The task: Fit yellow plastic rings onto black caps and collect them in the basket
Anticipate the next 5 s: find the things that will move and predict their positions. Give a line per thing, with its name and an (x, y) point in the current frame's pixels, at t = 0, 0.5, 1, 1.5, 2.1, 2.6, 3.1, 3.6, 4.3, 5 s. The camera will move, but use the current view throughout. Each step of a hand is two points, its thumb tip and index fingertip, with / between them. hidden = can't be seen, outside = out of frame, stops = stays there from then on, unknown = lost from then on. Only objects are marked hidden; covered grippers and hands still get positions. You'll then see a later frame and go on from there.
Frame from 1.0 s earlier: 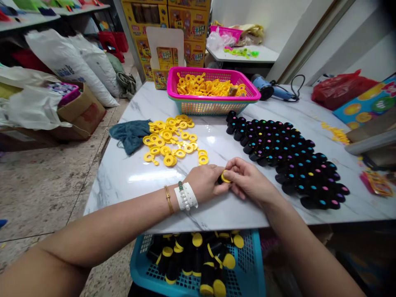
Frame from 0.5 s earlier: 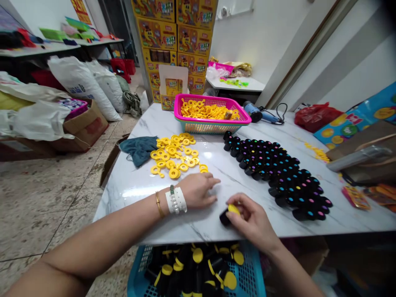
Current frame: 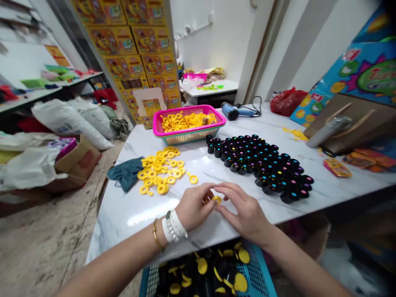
yellow plastic ring: (217, 200) (238, 195) (240, 191) (226, 190) (225, 190) (225, 191) (225, 190) (225, 188) (228, 193) (244, 231)
black cap: hidden hidden (227, 170) (223, 187) (223, 190) (224, 191) (225, 191) (224, 191) (225, 193) (234, 228)
yellow plastic ring: (194, 179) (194, 179) (194, 179) (194, 179) (194, 179) (194, 179) (194, 179) (194, 179) (194, 179) (211, 187)
left hand: (210, 197)/(214, 189) (235, 174)/(233, 170) (225, 174)/(226, 175) (227, 193)/(226, 186) (226, 197)/(223, 194) (228, 197)/(224, 192) (227, 197)/(224, 192) (229, 189)/(227, 189) (234, 204)/(230, 188) (204, 195)/(200, 188)
right hand: (223, 205)/(216, 193) (238, 195)/(233, 192) (240, 190)/(234, 187) (227, 188)/(231, 188) (224, 183)/(232, 185) (222, 184)/(231, 184) (223, 183)/(231, 185) (225, 185)/(229, 182) (233, 185)/(232, 188) (237, 229)/(238, 224)

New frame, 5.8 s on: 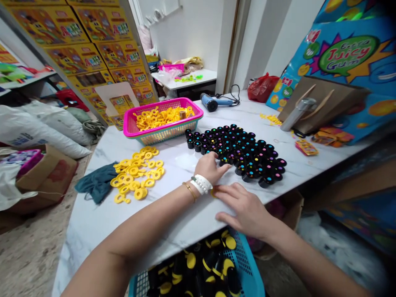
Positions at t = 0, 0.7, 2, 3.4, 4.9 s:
yellow plastic ring: (213, 192) (215, 219) (208, 189) (204, 184) hidden
left hand: (229, 165)/(219, 159) (206, 195)/(203, 186) (210, 188)/(205, 192) (212, 196)/(209, 192) (202, 185)/(206, 177)
right hand: (220, 213)/(214, 194) (218, 218)/(208, 216) (204, 185)/(209, 185) (198, 187)/(205, 185) (209, 174)/(211, 175)

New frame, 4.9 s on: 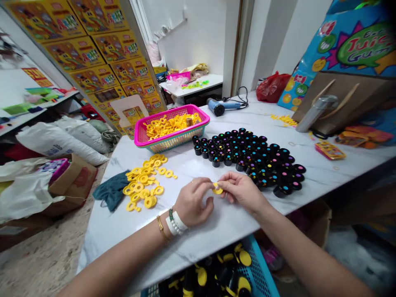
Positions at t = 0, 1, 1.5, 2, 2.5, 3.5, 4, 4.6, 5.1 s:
yellow plastic ring: (217, 188) (215, 201) (215, 201) (214, 199) (213, 200) (218, 202) (217, 203) (217, 204) (216, 200)
left hand: (211, 194)/(215, 186) (216, 209)/(213, 203) (217, 200)/(213, 206) (217, 209)/(215, 200) (222, 208)/(215, 203) (223, 212)/(217, 203) (224, 211)/(215, 204) (218, 200)/(215, 207) (223, 211)/(218, 198)
right hand: (217, 182)/(220, 183) (215, 195)/(217, 196) (212, 194)/(220, 196) (214, 191)/(218, 195) (211, 197)/(217, 195) (215, 199)/(218, 197) (213, 198)/(216, 196) (212, 198)/(219, 200) (222, 191)/(217, 199)

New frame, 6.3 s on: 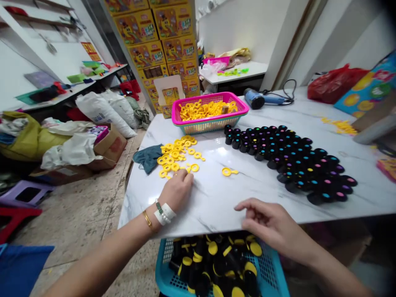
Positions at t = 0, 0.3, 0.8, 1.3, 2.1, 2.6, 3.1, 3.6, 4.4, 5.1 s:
yellow plastic ring: (188, 170) (224, 180) (243, 175) (242, 178) (228, 187) (226, 185) (226, 183) (225, 184) (228, 188) (234, 201)
black cap: hidden hidden hidden (238, 140) (223, 182) (223, 186) (222, 184) (222, 187) (222, 189) (226, 199)
left hand: (189, 181)/(189, 181) (220, 177)/(221, 176) (241, 157)/(236, 161) (237, 143)/(237, 141) (229, 190)/(226, 182) (233, 194)/(222, 186) (233, 192)/(223, 185) (226, 179)/(223, 183) (234, 197)/(229, 188) (235, 210)/(229, 200)
right hand: (244, 232)/(238, 220) (236, 181)/(232, 174) (248, 175)/(244, 177) (247, 175)/(244, 178) (228, 184)/(231, 182) (221, 179)/(228, 179) (221, 180)/(228, 178) (224, 176)/(228, 181) (238, 187)/(233, 188) (231, 209)/(229, 197)

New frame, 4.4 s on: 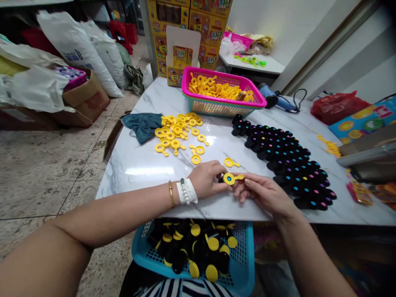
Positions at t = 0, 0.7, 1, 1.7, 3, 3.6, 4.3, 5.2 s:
yellow plastic ring: (229, 178) (234, 192) (228, 230) hidden hidden hidden hidden hidden
black cap: (222, 178) (226, 189) (227, 239) hidden hidden hidden hidden hidden
yellow plastic ring: (229, 163) (229, 163) (229, 163) (233, 187) (236, 179) (238, 178) (236, 176) (237, 190)
black cap: hidden hidden hidden (233, 137) hidden (232, 177) (232, 177) hidden
left hand: (233, 188)/(228, 178) (230, 200)/(224, 190) (230, 216)/(229, 193) (237, 145)/(232, 140) (242, 177)/(238, 180) (235, 186)/(238, 183) (243, 186)/(238, 177) (246, 191)/(241, 180)
right hand: (242, 179)/(233, 179) (230, 200)/(228, 187) (236, 225)/(234, 209) (237, 217)/(236, 189) (236, 172)/(242, 176) (241, 170)/(247, 177) (254, 169)/(245, 179) (237, 181)/(234, 170)

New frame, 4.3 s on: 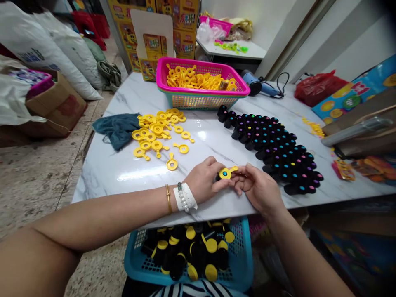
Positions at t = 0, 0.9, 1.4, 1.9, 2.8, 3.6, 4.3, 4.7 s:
yellow plastic ring: (225, 173) (228, 186) hidden hidden hidden hidden hidden hidden
yellow plastic ring: (172, 164) (172, 164) (172, 164) (172, 164) (225, 201) (212, 179) stops
black cap: hidden hidden hidden (229, 119) (210, 173) (208, 179) stops
left hand: (232, 184)/(227, 174) (234, 190)/(229, 178) (225, 131)/(225, 124) (225, 127)/(225, 125) (213, 182)/(217, 169) (215, 188)/(212, 179) (218, 187)/(218, 175) (218, 187)/(216, 181)
right hand: (241, 165)/(233, 175) (223, 182)/(220, 169) unknown

